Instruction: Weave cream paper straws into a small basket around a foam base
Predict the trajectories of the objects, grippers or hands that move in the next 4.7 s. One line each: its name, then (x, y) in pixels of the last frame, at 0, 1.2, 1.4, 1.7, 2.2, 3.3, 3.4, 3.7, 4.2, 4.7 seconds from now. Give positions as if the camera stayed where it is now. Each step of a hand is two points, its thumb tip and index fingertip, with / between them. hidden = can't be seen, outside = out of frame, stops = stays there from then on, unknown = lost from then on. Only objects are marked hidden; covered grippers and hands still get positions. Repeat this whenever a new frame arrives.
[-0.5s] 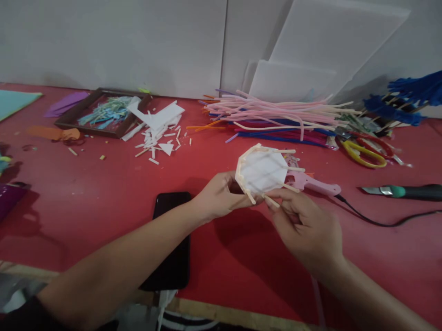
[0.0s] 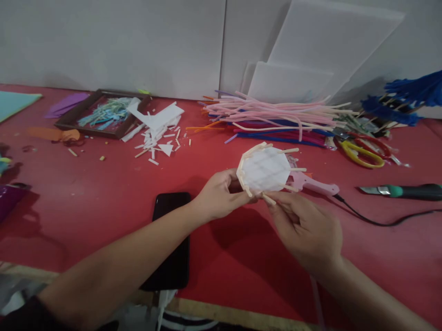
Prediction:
cream straw basket with white foam base: (264, 171) (260, 175) (260, 176) (269, 171) (273, 167) (265, 171) (265, 171) (262, 170) (262, 174) (259, 172)
left hand: (275, 203)/(257, 187) (266, 198)/(252, 181) (265, 200)/(253, 180) (266, 197)/(253, 172) (267, 191)/(257, 179) (262, 202)/(256, 187) (261, 201)/(255, 183) (263, 200)/(255, 169) (264, 198)/(254, 169) (262, 200)/(254, 160)
right hand: (271, 200)/(262, 197) (278, 194)/(278, 194) (274, 195)/(270, 187) (279, 190)/(276, 187) (281, 189)/(279, 186) (272, 194)/(276, 199) (271, 194)/(274, 200) (265, 195)/(266, 201) (266, 198)/(265, 202) (271, 195)/(263, 194)

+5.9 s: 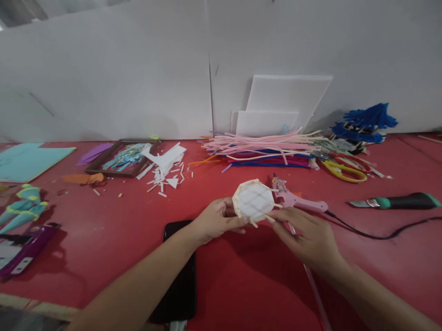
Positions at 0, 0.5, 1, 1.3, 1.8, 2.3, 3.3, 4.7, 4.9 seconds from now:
cream straw basket with white foam base: (253, 200) (253, 202) (246, 192) (246, 192) (245, 189) (238, 183) (233, 180) (237, 184) (236, 184)
pink hot glue gun: (294, 200) (294, 200) (294, 200) (294, 200) (294, 200) (294, 200) (305, 218) (287, 226) (286, 226)
left hand: (256, 222)/(253, 213) (256, 222)/(252, 215) (252, 212)/(245, 210) (250, 210)/(242, 209) (249, 207)/(246, 203) (243, 200)/(239, 200) (240, 196)/(235, 195) (242, 200)/(239, 195) (242, 200)/(239, 194)
right hand: (272, 218)/(264, 219) (271, 218)/(264, 219) (263, 228)/(258, 230) (257, 235)/(247, 233) (254, 239)/(243, 243) (307, 203)/(295, 185) (291, 219)/(284, 214) (288, 222)/(285, 221) (286, 223)/(284, 221)

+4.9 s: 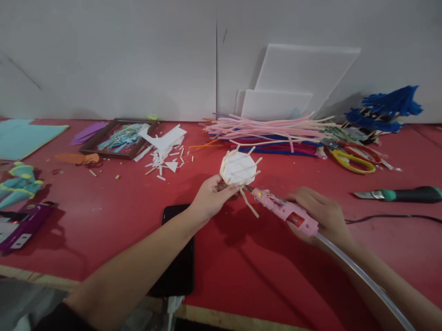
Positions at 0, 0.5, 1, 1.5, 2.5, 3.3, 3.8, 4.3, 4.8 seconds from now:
cream straw basket with white foam base: (238, 169) (238, 168) (237, 167) (237, 167) (237, 167) (238, 167) (246, 172) (246, 172) (252, 181)
pink hot glue gun: (288, 212) (291, 208) (289, 208) (290, 208) (296, 203) (287, 193) (282, 184) stops
left hand: (243, 185)/(240, 179) (244, 185)/(241, 178) (244, 185)/(239, 179) (244, 184)/(239, 178) (243, 184)/(238, 178) (244, 184)/(238, 178) (254, 191)/(248, 183) (253, 191)/(245, 184) (258, 201)/(251, 193)
right hand: (287, 209)/(285, 208) (290, 208)/(289, 207) (290, 208)/(288, 209) (289, 208)/(291, 211) (292, 203)/(299, 208) (301, 198)/(290, 183) (261, 211)/(258, 207) (267, 207)/(258, 207) (280, 196)/(274, 197)

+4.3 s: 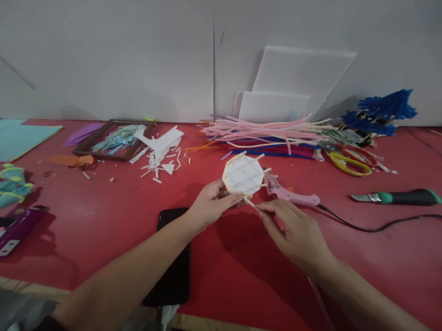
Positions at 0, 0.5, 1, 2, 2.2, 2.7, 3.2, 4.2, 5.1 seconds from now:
cream straw basket with white foam base: (243, 176) (249, 184) (252, 187) (252, 188) (252, 187) (250, 187) (254, 188) (259, 179) (259, 182)
left hand: (251, 194)/(242, 187) (255, 205)/(248, 196) (257, 207)/(251, 200) (258, 204)/(249, 190) (257, 201)/(249, 191) (257, 199)/(250, 187) (255, 209)/(250, 184) (259, 204)/(250, 196) (260, 205)/(252, 196)
right hand: (264, 212)/(255, 211) (278, 200)/(272, 201) (275, 201)/(268, 201) (274, 201)/(270, 202) (276, 201)/(270, 200) (269, 210)/(264, 206) (264, 207)/(268, 201) (266, 205)/(259, 197) (266, 207)/(262, 209)

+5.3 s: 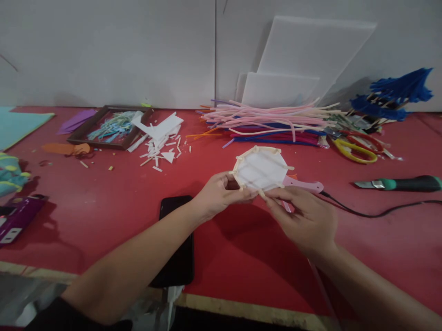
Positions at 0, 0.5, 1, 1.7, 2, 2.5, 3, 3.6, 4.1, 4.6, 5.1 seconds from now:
cream straw basket with white foam base: (260, 169) (258, 168) (261, 170) (260, 170) (255, 166) (251, 164) (251, 168) (258, 166) (263, 171) stops
left hand: (262, 194)/(254, 188) (265, 194)/(255, 187) (263, 198)/(255, 190) (264, 197)/(253, 187) (251, 185)/(243, 176) (246, 184)/(243, 175) (253, 190)/(249, 182) (264, 196)/(255, 180) stops
right hand: (266, 194)/(262, 196) (272, 191)/(270, 186) (275, 191)/(263, 191) (267, 200)/(251, 182) (267, 203)/(253, 186) (254, 205)/(248, 183) (257, 198)/(248, 190) (268, 196)/(262, 198) (266, 193)/(267, 207) (260, 196)/(262, 205) (263, 191)/(269, 205)

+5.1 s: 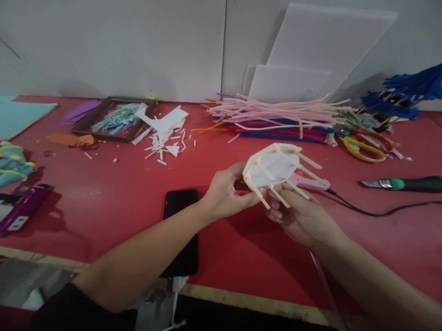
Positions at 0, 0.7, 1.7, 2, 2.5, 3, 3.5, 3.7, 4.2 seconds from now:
cream straw basket with white foam base: (273, 167) (262, 166) (271, 166) (267, 169) (267, 160) (267, 162) stops
left hand: (268, 192)/(261, 175) (266, 187)/(260, 178) (272, 190)/(269, 180) (272, 189)/(264, 183) (268, 189)/(264, 181) (269, 189)/(263, 180) (272, 189)/(267, 181) (270, 184)/(265, 180) (271, 187)/(267, 182)
right hand: (270, 186)/(275, 200) (275, 187)/(268, 190) (278, 191)/(269, 192) (275, 192)/(267, 192) (277, 193)/(278, 193) (272, 188)/(273, 194) (273, 189)/(275, 196) (271, 189)/(270, 198) (276, 192)/(266, 192)

